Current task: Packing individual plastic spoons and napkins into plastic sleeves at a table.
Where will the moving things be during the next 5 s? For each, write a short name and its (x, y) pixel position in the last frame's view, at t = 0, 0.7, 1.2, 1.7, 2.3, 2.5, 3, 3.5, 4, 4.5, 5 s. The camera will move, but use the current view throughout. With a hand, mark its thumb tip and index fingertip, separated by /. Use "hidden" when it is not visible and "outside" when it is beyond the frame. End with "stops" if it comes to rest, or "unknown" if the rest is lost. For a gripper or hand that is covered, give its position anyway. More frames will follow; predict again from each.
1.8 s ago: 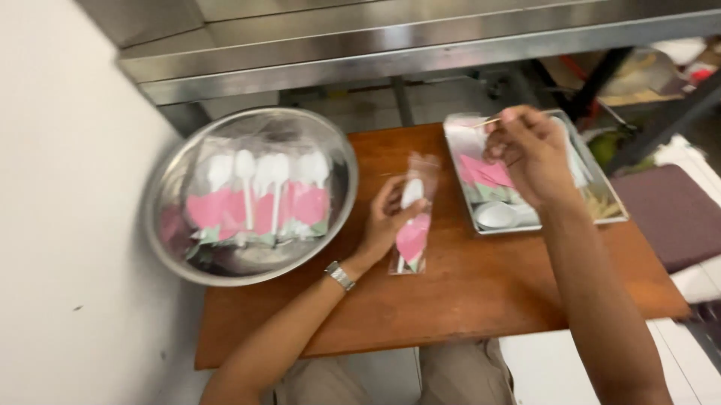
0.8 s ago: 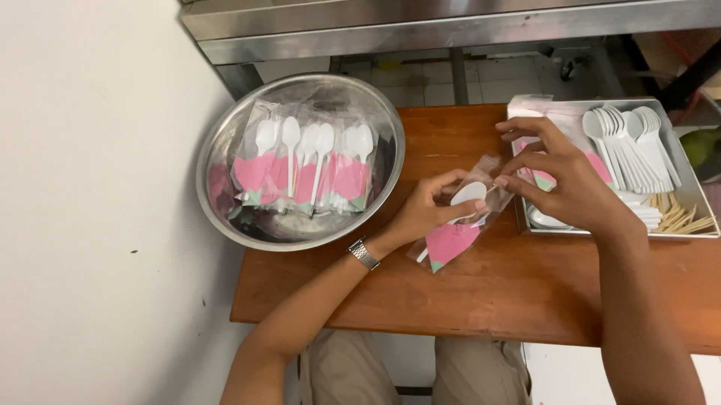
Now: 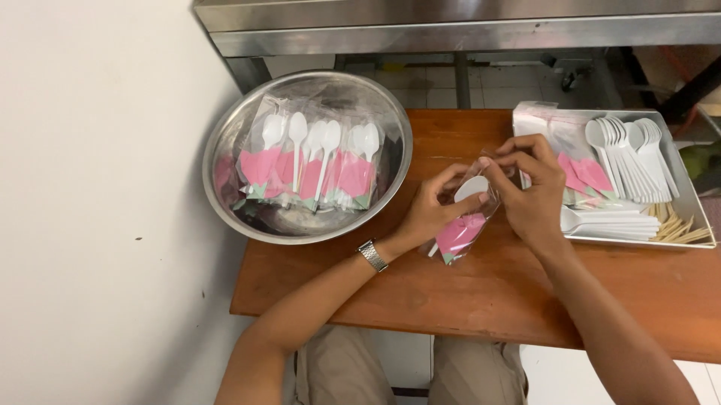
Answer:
clear sleeve with pink napkin and spoon: (465, 217) (457, 188) (465, 191) (454, 182) (300, 166) (297, 166) (286, 163) stops
clear sleeve with pink napkin: hidden hidden hidden hidden hidden hidden hidden (531, 156) (449, 179) (456, 198) (465, 205)
left hand: (489, 199)/(485, 173) (471, 170)/(465, 156) (476, 183)/(466, 168) (455, 166)/(455, 135) (316, 138)/(303, 111) (347, 108)/(351, 71) (484, 214)/(483, 210) (478, 202)/(484, 197) (455, 157)/(462, 150) (475, 185)/(470, 183) (478, 186)/(476, 183)
right hand: (481, 162)/(486, 166) (477, 166)/(488, 122) (468, 166)/(472, 160) (510, 143)/(490, 152) (540, 135)/(532, 137) (569, 132)/(571, 126) (545, 175)/(560, 164) (548, 156)/(553, 163) (464, 190)/(461, 186) (632, 163)/(632, 156) (630, 168)/(633, 161)

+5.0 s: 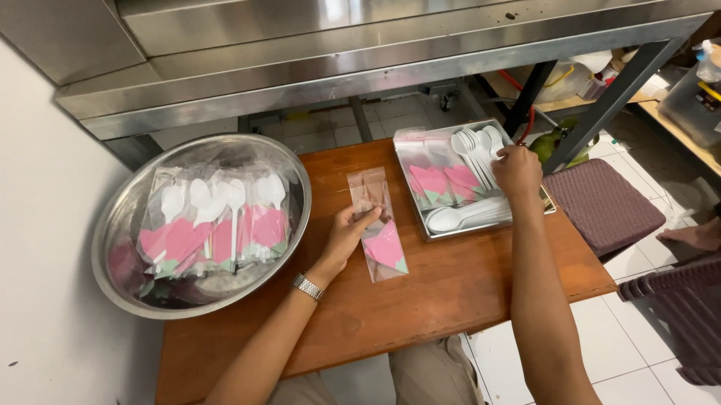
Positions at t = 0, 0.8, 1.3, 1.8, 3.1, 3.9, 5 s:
clear sleeve with pink napkin: (379, 225) (377, 225) (383, 227) (366, 223) (378, 236) (380, 241) (374, 239)
white plastic spoon: hidden (463, 214) (463, 199) (428, 151) (441, 155) (396, 198) (383, 205)
left hand: (384, 206)/(383, 204) (385, 209)/(385, 210) (383, 211)/(385, 208) (370, 201)/(372, 206) (393, 223)/(388, 213) (395, 227)/(389, 225) (389, 212)/(387, 214)
right hand: (498, 163)/(498, 158) (453, 226)/(450, 208) (450, 196)/(451, 198) (443, 140)/(448, 150) (459, 140)/(461, 135) (406, 179)/(405, 172) (391, 181)/(390, 165)

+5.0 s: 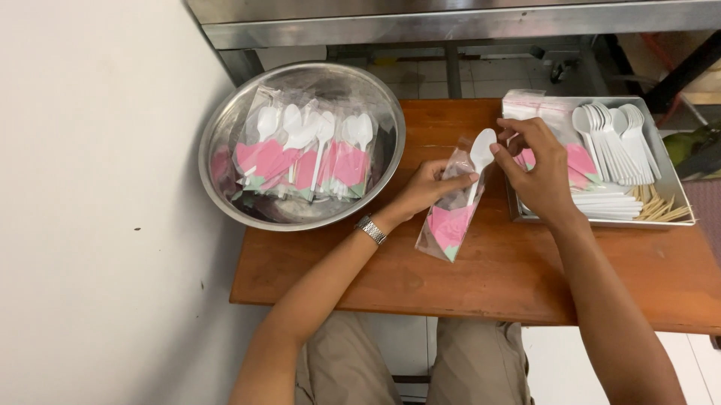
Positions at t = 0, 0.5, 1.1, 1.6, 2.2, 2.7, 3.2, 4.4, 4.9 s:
clear sleeve with pink napkin: (455, 202) (454, 202) (454, 203) (445, 193) (346, 103) (277, 161) (265, 158) (256, 148) (256, 148)
white plastic spoon: (477, 169) (473, 183) (454, 202) (444, 190) (341, 89) hidden hidden (258, 143) (258, 143)
left hand: (481, 178)/(476, 179) (477, 178)/(472, 182) (482, 180)/(479, 174) (464, 163)/(465, 161) (371, 89)/(360, 53) (319, 104)/(309, 111) (301, 122)/(299, 105) (594, 236)/(583, 229) (538, 182)/(536, 177)
right hand: (494, 143)/(498, 125) (490, 146)/(490, 145) (480, 156)/(481, 163) (472, 170)/(473, 168) (544, 114)/(529, 132) (525, 120)/(515, 137) (524, 120)/(514, 136) (559, 119)/(554, 120) (530, 178)/(529, 156)

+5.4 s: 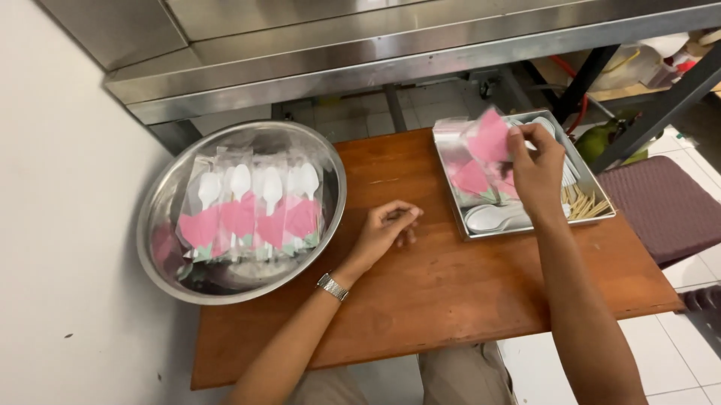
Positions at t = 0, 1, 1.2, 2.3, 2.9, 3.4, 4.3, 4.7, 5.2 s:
clear sleeve with pink napkin: (491, 149) (406, 242) (406, 243) (400, 233) (403, 231) (405, 236) (411, 241) (411, 242) (409, 235)
white plastic spoon: hidden hidden hidden (510, 214) (501, 211) (530, 145) (470, 168) (441, 190) (432, 196)
left hand: (416, 213)/(420, 212) (412, 205)/(408, 196) (417, 211)/(411, 205) (400, 201)/(401, 196) (405, 206)/(405, 203) (414, 213)/(408, 205) (427, 221)/(420, 213) (429, 218)/(419, 202) (420, 210)/(413, 196)
right hand: (515, 131)/(506, 136) (417, 200)/(413, 188) (413, 201)/(411, 197) (465, 152)/(458, 149) (486, 214)/(486, 206) (534, 133)/(544, 127) (485, 150)/(497, 148) (451, 172)/(456, 162) (440, 179)/(444, 168)

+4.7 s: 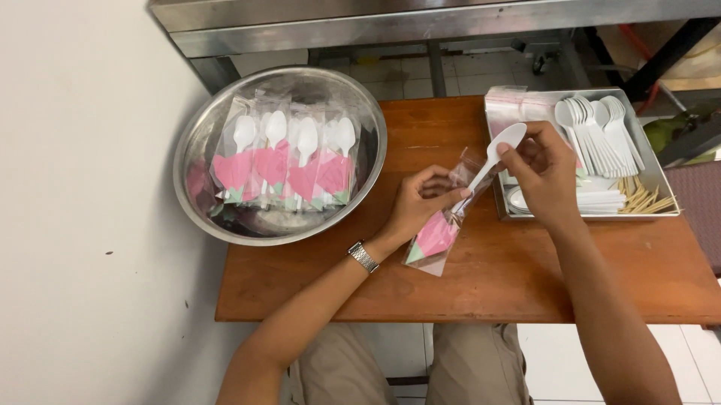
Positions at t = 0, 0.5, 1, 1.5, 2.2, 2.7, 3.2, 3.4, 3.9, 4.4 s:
clear sleeve with pink napkin: (445, 216) (444, 209) (447, 197) (450, 197) (448, 200) (433, 198) (436, 198) (435, 198) (431, 187) (423, 186)
white plastic spoon: (488, 165) (478, 170) (477, 168) (465, 184) (452, 199) (435, 197) (437, 197) (437, 197) (429, 191) (422, 188)
wooden toothpick: hidden hidden hidden hidden hidden hidden hidden (705, 221) (530, 97) (449, 142)
left hand: (470, 193)/(460, 175) (461, 184)/(455, 168) (457, 178)/(457, 166) (458, 182)/(461, 168) (457, 187)/(453, 170) (445, 185)/(438, 176) (449, 184)/(443, 175) (451, 181)/(444, 178) (433, 165)/(437, 154) (438, 163)/(434, 159)
right hand: (502, 147)/(510, 136) (488, 153)/(495, 141) (499, 140)/(500, 138) (486, 148)/(490, 142) (507, 138)/(502, 139) (680, 186)/(687, 195) (660, 200)/(670, 206) (686, 199)/(684, 217) (552, 62)/(556, 87) (447, 120)/(456, 123)

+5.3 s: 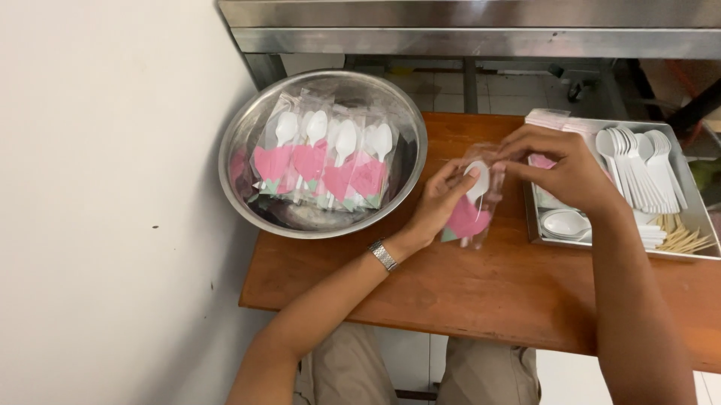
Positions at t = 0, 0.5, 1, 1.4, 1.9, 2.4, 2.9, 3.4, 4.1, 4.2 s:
clear sleeve with pink napkin: (473, 199) (482, 175) (508, 207) (516, 212) (351, 65) (346, 160) (339, 154) stops
white plastic spoon: (473, 199) (481, 181) (501, 208) (511, 213) (343, 63) (341, 114) (340, 151) stops
clear sleeve with pink napkin: hidden hidden hidden hidden hidden hidden (549, 164) (545, 164) (508, 142) (459, 195)
left hand: (477, 177)/(481, 168) (491, 195)/(486, 170) (492, 207)/(498, 193) (500, 211)/(501, 206) (357, 81)/(342, 51) (378, 159)/(360, 103) (480, 217)/(480, 205) (475, 223)/(475, 215) (468, 176)/(468, 168) (458, 166)/(460, 166)
right hand: (498, 172)/(494, 165) (498, 163)/(506, 128) (589, 185)/(548, 149) (602, 163)/(560, 135) (590, 147)/(570, 133) (588, 139)/(553, 137) (571, 150)/(571, 145) (543, 199)/(544, 179) (510, 156)/(507, 150) (457, 204)/(452, 197)

